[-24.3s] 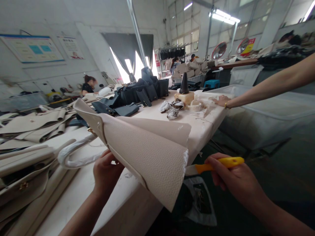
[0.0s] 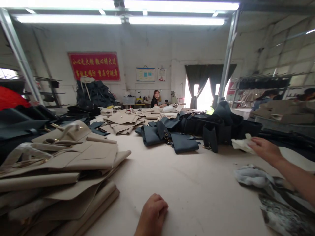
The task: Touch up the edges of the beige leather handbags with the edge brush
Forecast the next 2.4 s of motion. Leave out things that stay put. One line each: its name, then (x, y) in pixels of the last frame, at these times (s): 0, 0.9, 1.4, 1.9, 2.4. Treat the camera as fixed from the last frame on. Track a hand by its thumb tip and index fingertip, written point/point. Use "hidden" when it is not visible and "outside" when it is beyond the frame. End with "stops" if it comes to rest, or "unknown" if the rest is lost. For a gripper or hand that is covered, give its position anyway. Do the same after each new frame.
left hand: (164, 207)/(169, 214) (164, 220)/(168, 213) (166, 220)/(169, 216) (168, 220)/(170, 218) (169, 222)/(172, 208)

